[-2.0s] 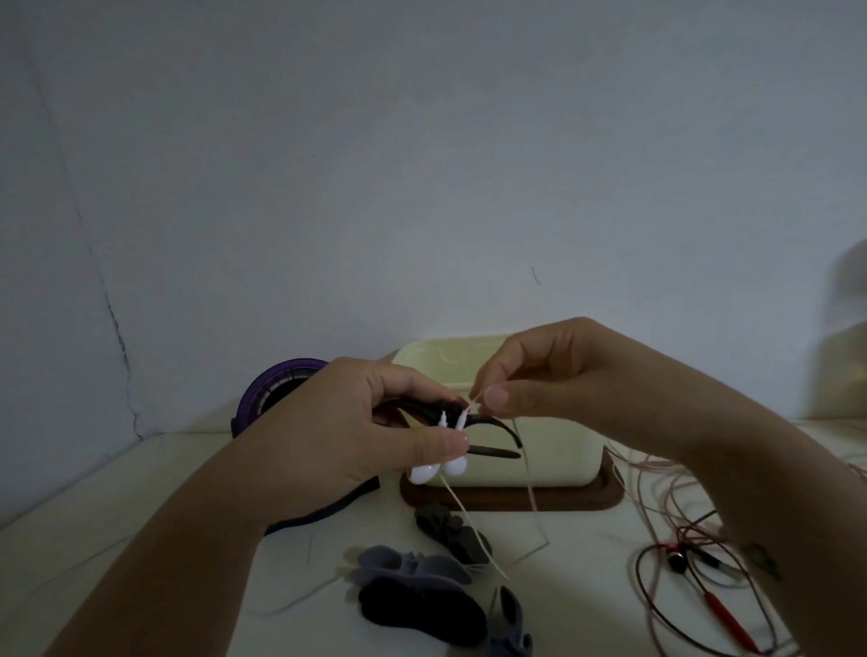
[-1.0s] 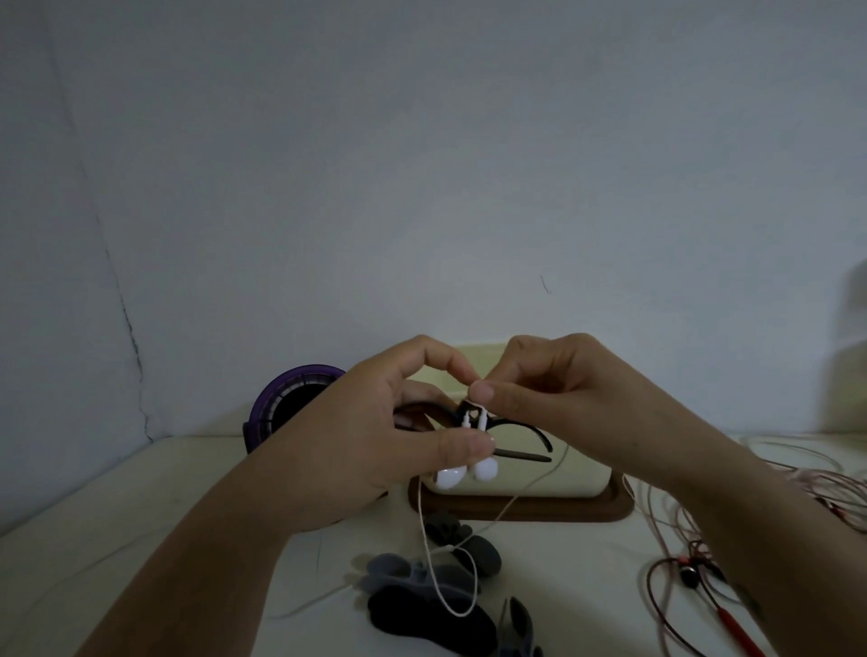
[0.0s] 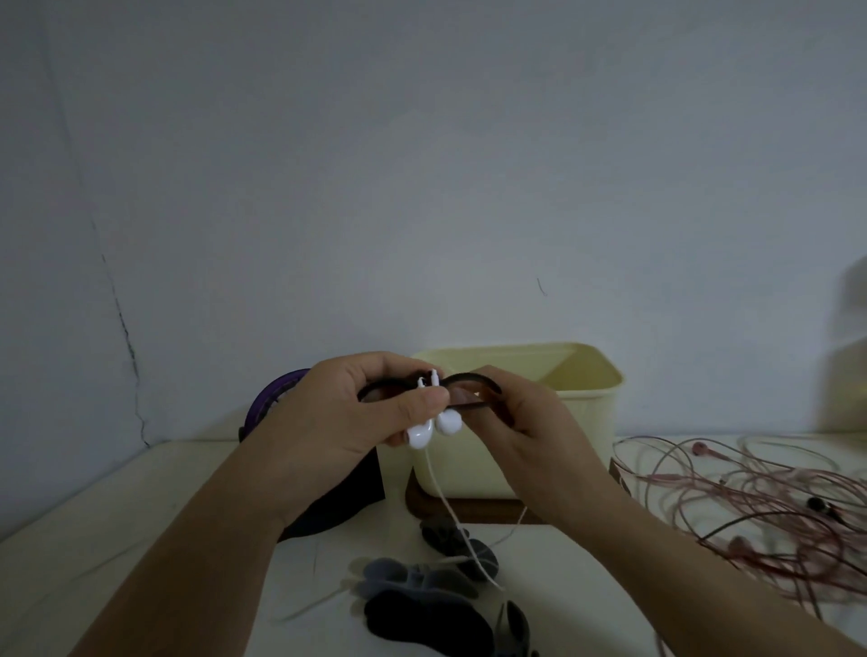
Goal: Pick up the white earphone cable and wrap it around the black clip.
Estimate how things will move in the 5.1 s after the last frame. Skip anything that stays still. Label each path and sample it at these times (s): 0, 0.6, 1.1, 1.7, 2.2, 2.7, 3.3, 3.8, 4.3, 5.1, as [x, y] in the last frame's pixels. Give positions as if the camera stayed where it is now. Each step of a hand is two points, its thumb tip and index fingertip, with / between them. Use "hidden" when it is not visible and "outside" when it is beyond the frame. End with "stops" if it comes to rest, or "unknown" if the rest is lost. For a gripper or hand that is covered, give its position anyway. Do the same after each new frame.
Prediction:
white wired earphones: [433, 415] [449, 372] [457, 372] [446, 376] [455, 373] [462, 389] [445, 374] [469, 366] [469, 366] [424, 373]
black cable clip: [433, 389] [431, 353] [434, 355] [424, 365] [433, 364] [443, 362] [432, 361] [447, 365] [443, 370] [405, 373]
left hand: [440, 398]/[454, 378] [444, 358]/[437, 341] [448, 367]/[447, 353] [443, 359]/[445, 365] [454, 365]/[442, 357] [447, 375]/[448, 353] [425, 365]/[445, 359] [452, 366]/[456, 356] [457, 371]/[459, 353] [415, 364]/[430, 357]
right hand: [449, 393]/[432, 407] [439, 373]/[447, 365] [443, 380]/[456, 370] [450, 382]/[445, 360] [446, 388]/[455, 375] [461, 367]/[435, 390] [452, 385]/[439, 354] [462, 367]/[457, 368] [467, 369]/[455, 380] [425, 412]/[430, 438]

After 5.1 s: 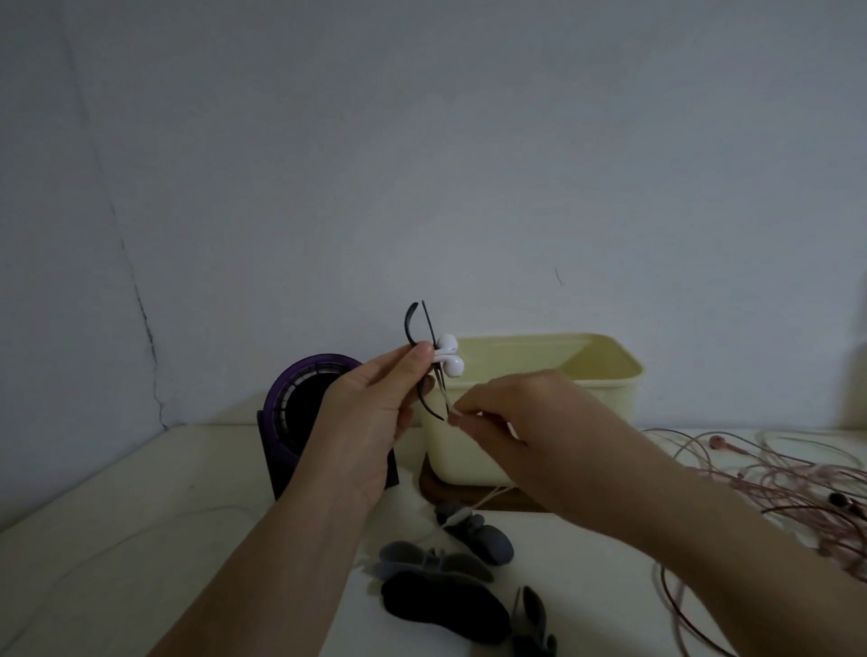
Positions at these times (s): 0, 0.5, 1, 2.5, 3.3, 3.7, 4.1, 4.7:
white wired earphones: [446, 358] [543, 409] [541, 360] [554, 399] [509, 390] [545, 409] [458, 324] [460, 354]
black cable clip: [427, 358] [516, 397] [514, 352] [531, 381] [485, 383] [524, 396] [444, 331] [447, 365]
left hand: [437, 349]/[451, 343] [537, 410]/[530, 385] [532, 373]/[534, 330] [552, 411]/[548, 364] [498, 397]/[491, 372] [528, 420]/[530, 386] [438, 337]/[455, 313] [451, 364]/[468, 353]
right hand: [448, 396]/[452, 423] [534, 332]/[549, 348] [509, 350]/[510, 378] [547, 313]/[542, 335] [524, 350]/[528, 380] [566, 306]/[554, 331] [478, 378]/[478, 412] [492, 413]/[480, 446]

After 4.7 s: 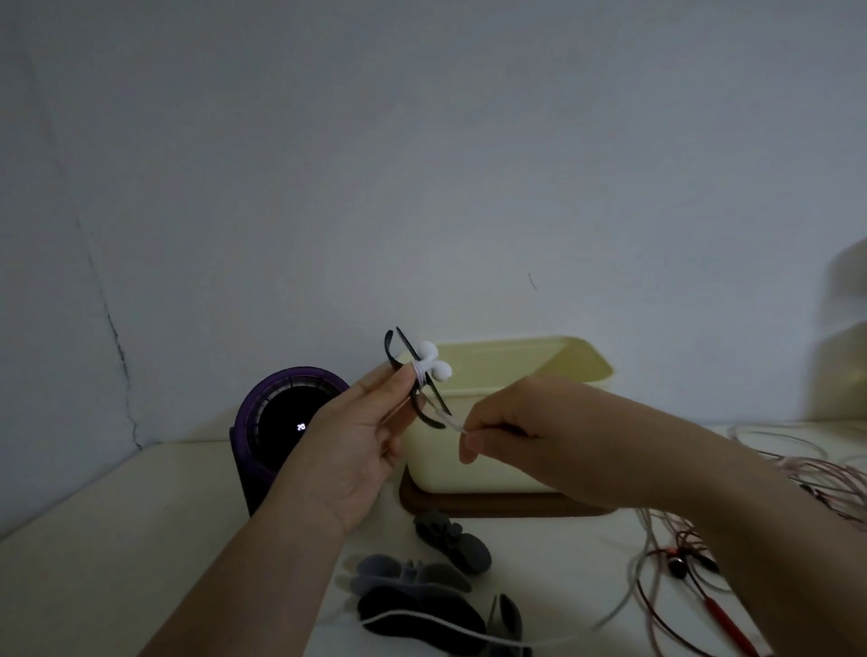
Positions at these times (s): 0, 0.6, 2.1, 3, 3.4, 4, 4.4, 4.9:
white wired earphones: [427, 364] [526, 423] [432, 361] [536, 385] [413, 332] [514, 413] [430, 320] [459, 376]
black cable clip: [415, 375] [501, 418] [419, 370] [506, 376] [400, 342] [493, 407] [418, 329] [445, 382]
left hand: [418, 375]/[436, 363] [509, 437]/[510, 404] [431, 374]/[437, 358] [514, 417]/[520, 353] [395, 345]/[410, 322] [495, 430]/[495, 389] [412, 339]/[426, 309] [460, 389]/[449, 367]
right hand: [459, 422]/[449, 456] [521, 317]/[530, 342] [439, 392]/[463, 434] [470, 368]/[495, 400] [441, 397]/[432, 419] [524, 293]/[505, 325] [447, 391]/[428, 427] [469, 380]/[472, 412]

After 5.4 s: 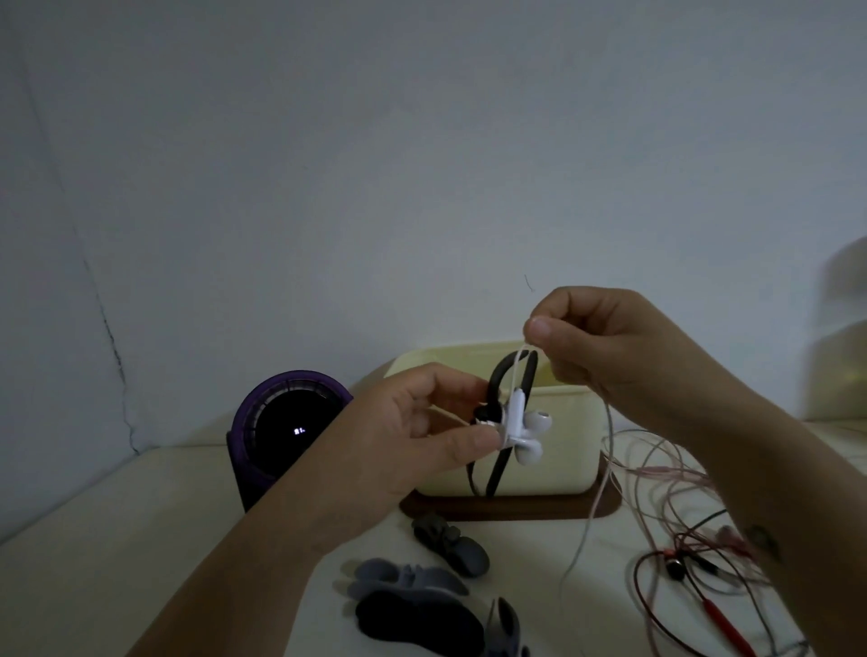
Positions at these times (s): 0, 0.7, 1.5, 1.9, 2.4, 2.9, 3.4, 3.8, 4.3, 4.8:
white wired earphones: [519, 428] [413, 333] [505, 416] [502, 376] [420, 346] [502, 412] [487, 358] [412, 340] [469, 400] [504, 423]
black cable clip: [497, 420] [400, 342] [485, 410] [483, 376] [407, 356] [485, 410] [469, 360] [406, 352] [456, 403] [485, 418]
left hand: [495, 444]/[499, 405] [397, 350]/[415, 327] [482, 432]/[483, 397] [483, 402]/[493, 359] [404, 360]/[414, 346] [515, 423]/[490, 399] [484, 373]/[481, 343] [395, 357]/[406, 343] [463, 407]/[458, 388] [489, 432]/[494, 393]
right hand: [524, 338]/[529, 354] [440, 393]/[432, 431] [515, 325]/[503, 345] [464, 382]/[465, 404] [454, 400]/[441, 420] [499, 346]/[514, 360] [459, 365]/[469, 404] [450, 403]/[441, 423] [469, 376]/[475, 403] [506, 330]/[502, 354]

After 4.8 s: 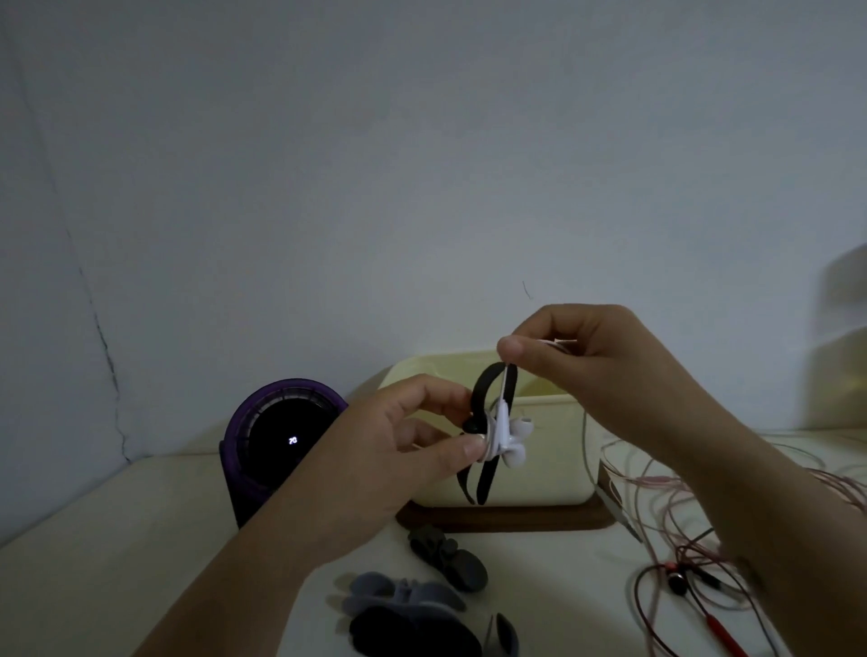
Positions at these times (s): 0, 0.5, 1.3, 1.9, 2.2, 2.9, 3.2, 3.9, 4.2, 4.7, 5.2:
white wired earphones: [503, 435] [408, 342] [479, 426] [496, 457] [419, 348] [411, 362] [411, 366] [464, 395] [453, 373] [440, 370] [404, 362]
black cable clip: [484, 429] [403, 355] [466, 423] [481, 447] [412, 358] [406, 373] [409, 380] [454, 386] [433, 386] [433, 374] [437, 374]
left hand: [487, 444]/[492, 404] [392, 366]/[411, 341] [478, 439]/[479, 409] [489, 465]/[500, 417] [399, 370]/[424, 341] [396, 359]/[404, 359] [410, 369]/[431, 361] [454, 378]/[478, 359] [461, 381]/[474, 341] [455, 377]/[470, 324] [428, 356]/[458, 341]
right hand: [505, 339]/[501, 364] [443, 404]/[424, 421] [490, 385]/[506, 386] [494, 386]/[497, 395] [430, 405]/[419, 423] [450, 407]/[444, 414] [459, 403]/[451, 409] [453, 374]/[474, 332] [449, 372]/[433, 347] [444, 370]/[416, 352] [434, 377]/[416, 368]

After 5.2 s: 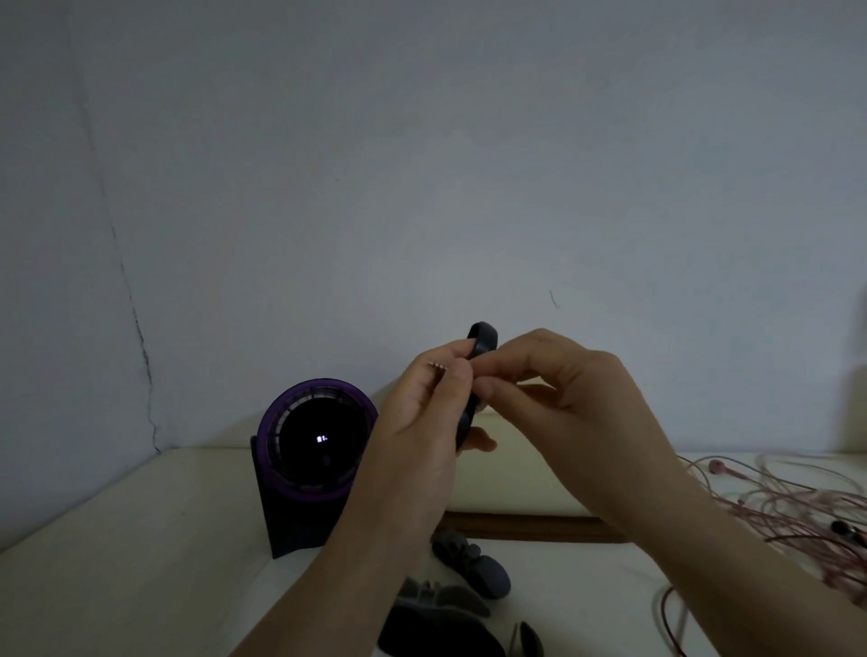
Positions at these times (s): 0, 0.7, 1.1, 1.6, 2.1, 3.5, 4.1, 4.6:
white wired earphones: [442, 367] [476, 357] [469, 358] [482, 364] [476, 363] [477, 360] [479, 372] [485, 371]
black cable clip: [473, 379] [469, 359] [478, 359] [478, 365] [476, 365] [477, 364] [479, 370] [483, 370]
left hand: [464, 362]/[493, 348] [466, 355]/[492, 323] [471, 360]/[501, 321] [479, 350]/[462, 312] [470, 369]/[463, 318] [473, 363]/[468, 307] [515, 401]/[502, 327] [488, 393]/[507, 320]
right hand: [470, 382]/[455, 373] [482, 379]/[465, 328] [487, 379]/[471, 315] [487, 387]/[474, 328] [477, 383]/[455, 323] [490, 385]/[455, 318] [473, 390]/[464, 322] [484, 398]/[477, 312]

